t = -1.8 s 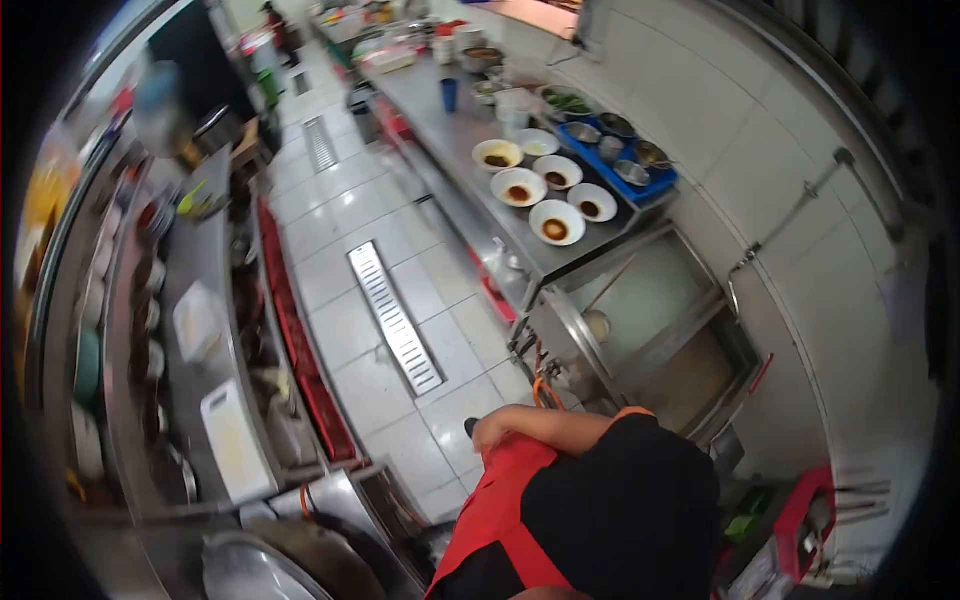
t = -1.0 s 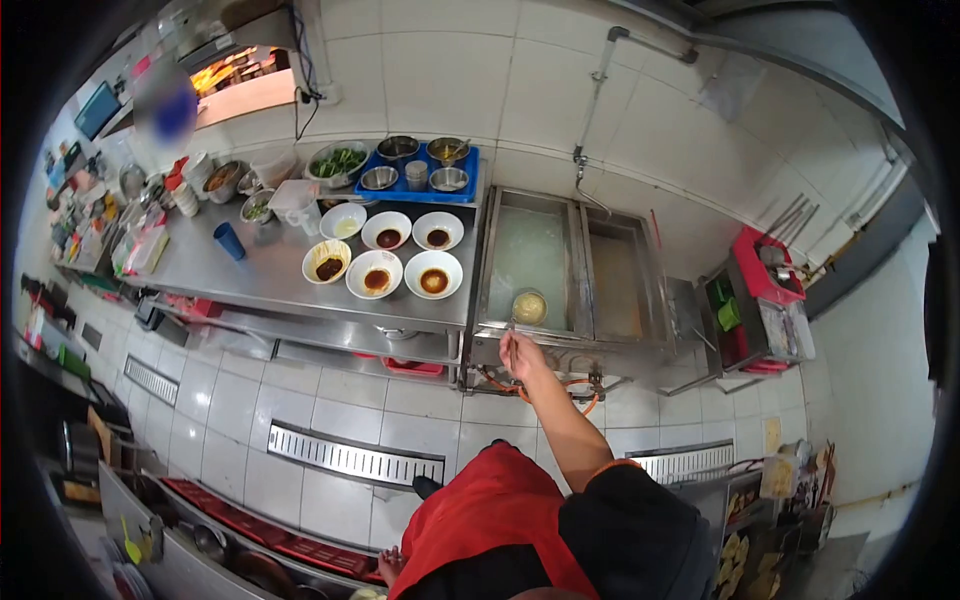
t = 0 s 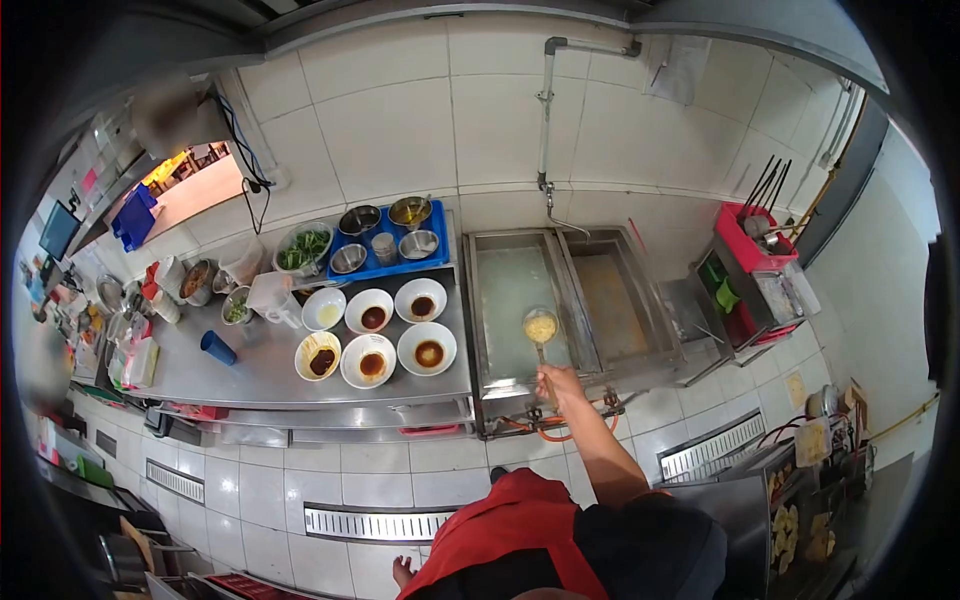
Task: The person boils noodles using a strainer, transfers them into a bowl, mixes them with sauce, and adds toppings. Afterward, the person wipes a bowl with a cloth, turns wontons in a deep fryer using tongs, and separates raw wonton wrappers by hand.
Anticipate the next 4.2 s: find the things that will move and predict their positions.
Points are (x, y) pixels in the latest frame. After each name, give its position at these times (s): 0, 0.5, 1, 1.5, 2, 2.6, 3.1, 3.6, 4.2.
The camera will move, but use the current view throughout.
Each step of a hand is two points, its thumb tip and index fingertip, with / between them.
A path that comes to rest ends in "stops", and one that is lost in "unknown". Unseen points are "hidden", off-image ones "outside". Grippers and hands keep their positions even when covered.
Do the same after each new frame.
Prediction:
metal noodle strainer with wooden handle: (540, 328) (545, 309) (553, 324) (525, 334) (510, 331) (553, 284) (585, 231) (638, 185) (773, 229)
portion of yellow noodles: (540, 327) (545, 306) (561, 324) (542, 339) (532, 340) (553, 297) (570, 284) (586, 271) (463, 398)
sauce-smeared mixing bowl: (317, 355) (317, 355) (321, 358) (308, 364) (301, 379) (482, 346) (609, 255) (641, 246) (540, 345)
left hand: (394, 554)/(397, 551) (334, 472)/(340, 467) (297, 365)/(311, 373) (290, 372)/(304, 374) (278, 387)/(297, 388) (444, 350)/(465, 348) (573, 250)/(592, 258) (601, 245)/(616, 249) (492, 359)/(503, 346)
right hand: (538, 367)/(539, 373) (544, 337)/(547, 342) (526, 352)/(524, 354) (521, 360)/(520, 366) (497, 321)/(487, 323) (589, 327)/(582, 323) (648, 340)/(645, 323) (693, 298)/(685, 286) (758, 260)/(757, 266)

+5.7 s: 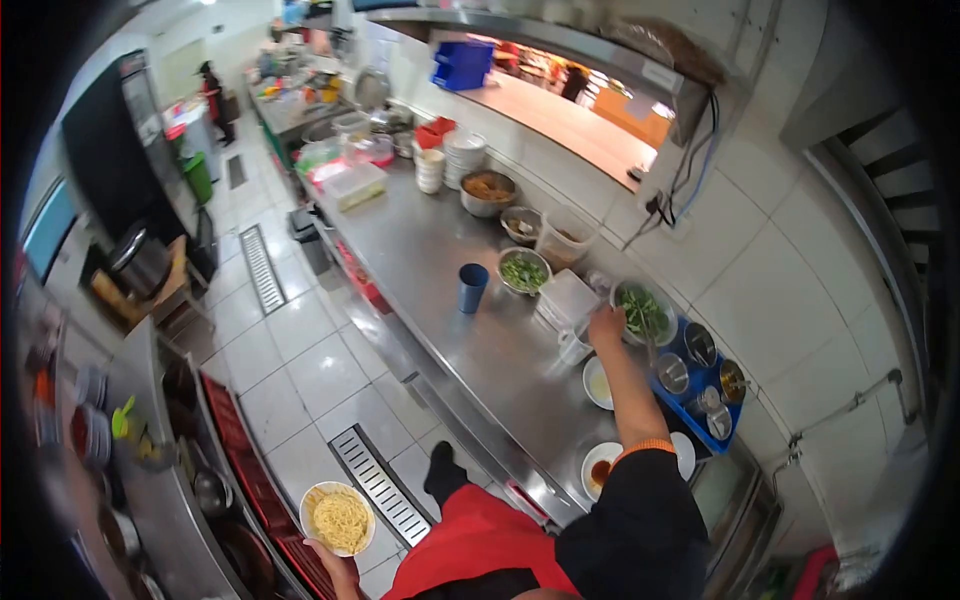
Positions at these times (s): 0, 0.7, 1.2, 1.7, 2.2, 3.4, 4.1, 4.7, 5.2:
portion of yellow noodles: (339, 520) (368, 318) (413, 276) (425, 262) hidden hidden hidden hidden hidden
sauce-smeared mixing bowl: (338, 519) (367, 319) (413, 277) (426, 262) stops
clear plastic measuring jug: (578, 342) (588, 330) (562, 337) (585, 482) (742, 590) (777, 513) stops
metal fork: hidden hidden (578, 330) (604, 467) (748, 581) hidden (781, 505) stops
left hand: (302, 541)/(321, 517) (345, 288)/(366, 295) (406, 246)/(419, 258) (453, 285)/(460, 298) (561, 485)/(557, 493) (800, 467)/(809, 463) (801, 465)/(800, 465) stops
right hand: (596, 322)/(601, 320) (576, 333)/(586, 337) (553, 350)/(557, 355) (578, 505)/(580, 503) outside (775, 520)/(771, 521) stops

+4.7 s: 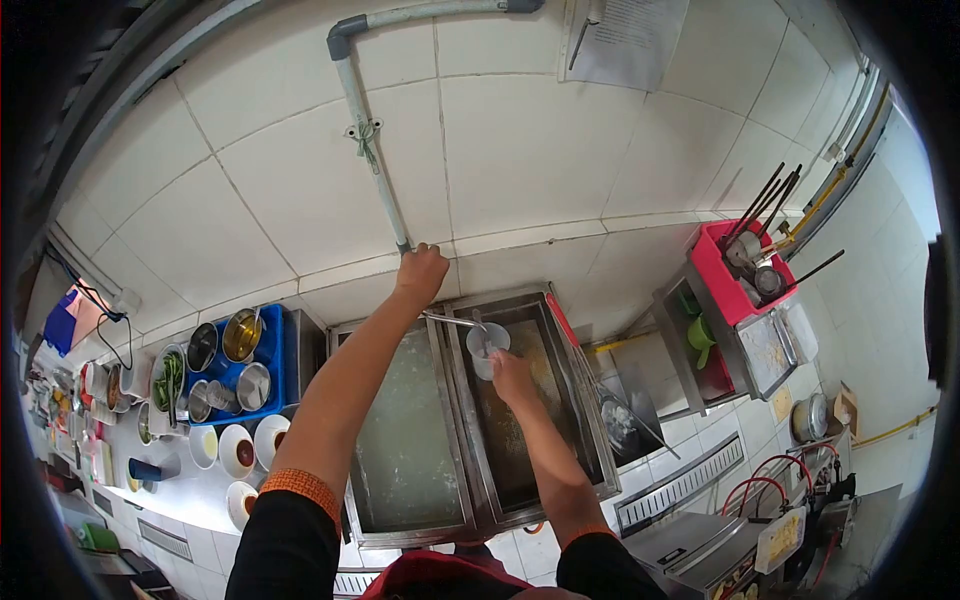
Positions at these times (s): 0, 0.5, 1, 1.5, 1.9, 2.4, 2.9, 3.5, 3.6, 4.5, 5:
portion of yellow noodles: hidden hidden hidden hidden hidden (132, 476) (132, 476) (132, 476) (132, 476) (133, 474) (100, 471)
sauce-smeared mixing bowl: (133, 472) (133, 472) (133, 472) (133, 472) (133, 472) (133, 472) (133, 472) (133, 472) (133, 472) (134, 475) (106, 472)
clear plastic measuring jug: (487, 348) (487, 349) (486, 351) (491, 366) (521, 390) (390, 517) (176, 499) (166, 461) stops
metal fork: (482, 330) (481, 330) (479, 331) (481, 346) (448, 403) (383, 510) (160, 493) hidden hidden hidden (99, 465)
metal tap handle: (425, 258) (424, 262) (420, 265) (405, 273) (409, 289) (402, 272) (402, 272) (402, 272) hidden hidden hidden
left hand: (431, 269)/(432, 269) (429, 276)/(429, 276) (426, 284)/(424, 284) (401, 298)/(399, 299) (402, 329)/(404, 305) outside outside outside outside (129, 477)/(141, 479) (103, 469)/(111, 464)
right hand: (495, 360)/(494, 356) (494, 360)/(492, 356) (494, 362)/(493, 356) (501, 371)/(498, 368) (536, 404)/(532, 398) (417, 528)/(420, 518) (176, 500)/(178, 498) (157, 455)/(161, 445) (155, 442)/(158, 432) (110, 451)/(111, 450) (99, 469)/(97, 465)

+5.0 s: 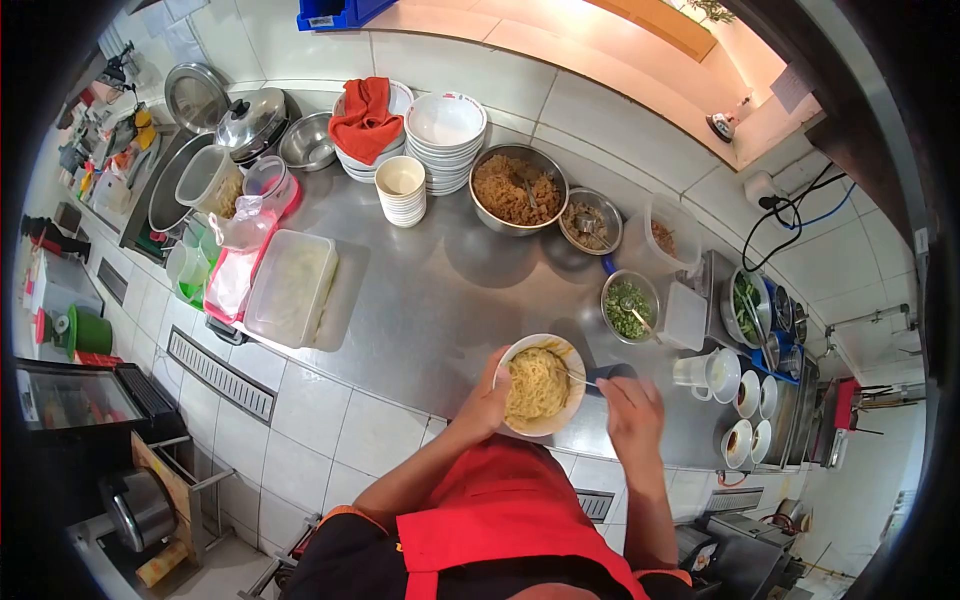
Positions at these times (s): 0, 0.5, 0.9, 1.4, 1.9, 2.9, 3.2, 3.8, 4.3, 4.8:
portion of yellow noodles: (535, 384) (495, 387) (514, 387) (529, 402) (533, 402) (550, 393) (551, 388) (557, 380) (567, 413) (558, 365)
sauce-smeared mixing bowl: (538, 384) (500, 383) (511, 388) (533, 397) (535, 395) (550, 390) (558, 387) (559, 381) (565, 408) (559, 368)
metal fork: (579, 378) (561, 379) (576, 381) (561, 381) (568, 386) (606, 393) (579, 381) (582, 383) (600, 368) (580, 368)
left hand: (502, 366)/(510, 351) (447, 356)/(476, 341) (452, 354)/(495, 343) (481, 360)/(511, 341) (485, 358)/(515, 338) (488, 345)/(536, 339) (505, 347)/(535, 329) (508, 338)/(543, 324) (534, 345)/(568, 353) (509, 339)/(531, 315)
right hand: (614, 397)/(610, 387) (605, 391)/(600, 389) (593, 387)/(597, 384) (591, 381)/(589, 380) (610, 385)/(609, 385) (642, 390)/(643, 390) (609, 379)/(609, 380) (614, 382)/(612, 381) (638, 370)/(626, 369) (607, 371)/(605, 369)

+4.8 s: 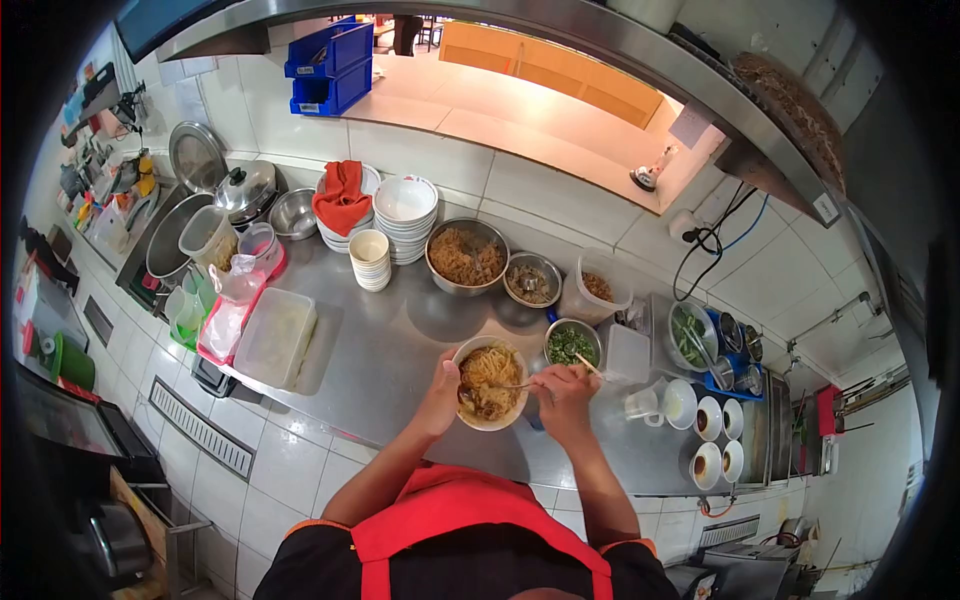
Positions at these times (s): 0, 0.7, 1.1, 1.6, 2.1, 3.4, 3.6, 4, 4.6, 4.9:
portion of yellow noodles: (489, 382) (490, 389) (495, 388) (500, 394) (500, 397) (488, 401) (483, 406) (474, 400) (529, 398) (526, 398)
sauce-smeared mixing bowl: (489, 382) (489, 386) (496, 386) (495, 393) (504, 391) (491, 398) (484, 402) (478, 397) (522, 395) (528, 393)
metal fork: (511, 387) (536, 380) (541, 386) (551, 378) (529, 392) (535, 393) (524, 402) (533, 383) (561, 380) (548, 384)
left hand: (446, 360)/(468, 348) (443, 354)/(476, 353) (447, 350)/(487, 349) (451, 357)/(486, 354) (457, 357)/(487, 352) (447, 365)/(481, 362) (441, 369)/(475, 365) (433, 364)/(472, 361) (455, 376)/(488, 368) (458, 376)/(489, 367)
right hand: (535, 388)/(533, 386) (554, 385)/(556, 384) (581, 392)/(570, 387) (574, 382)/(574, 383) (547, 391)/(546, 391) (560, 403)/(554, 400) (543, 404)/(542, 403) (571, 390)/(566, 392) (594, 378)/(583, 377) (563, 378)/(562, 378)

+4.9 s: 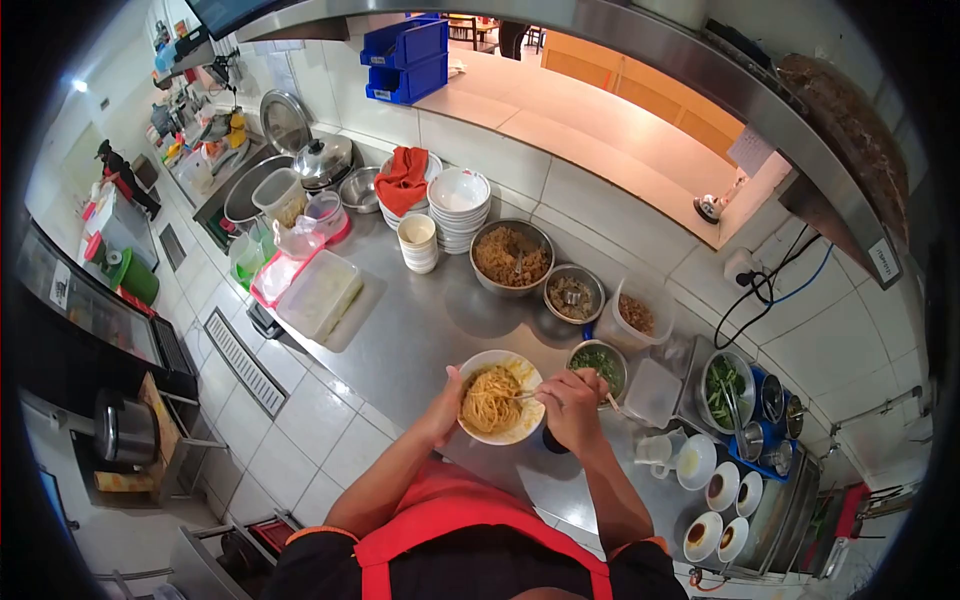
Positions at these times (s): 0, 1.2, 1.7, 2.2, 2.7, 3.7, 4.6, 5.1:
portion of yellow noodles: (492, 400) (308, 315) (328, 313) (388, 349) (371, 348) stops
sauce-smeared mixing bowl: (499, 397) (313, 324) (336, 321) (395, 353) (345, 339) stops
metal fork: (523, 394) (330, 299) (353, 305) (420, 354) (403, 347) stops
red cloth: (402, 178) (392, 161) (390, 164) (390, 155) (261, 244) (174, 341) (201, 315) (305, 211)
white serving bowl: (422, 171) (422, 171) (422, 171) (422, 171) (340, 272) (166, 373) (231, 318) (230, 345)
left hand: (447, 363)/(487, 366) (283, 314)/(311, 316) (321, 307)/(343, 314) (384, 337)/(392, 346) (254, 257)/(282, 256) (158, 392)/(141, 382) (174, 329)/(185, 316) (183, 334)/(193, 325)
right hand: (549, 395)/(547, 394) (374, 197)/(394, 176) (379, 179)/(397, 170) (379, 151)/(394, 142) (276, 295)/(266, 268) (176, 336)/(180, 333) (205, 344)/(202, 338) (310, 193)/(318, 188)

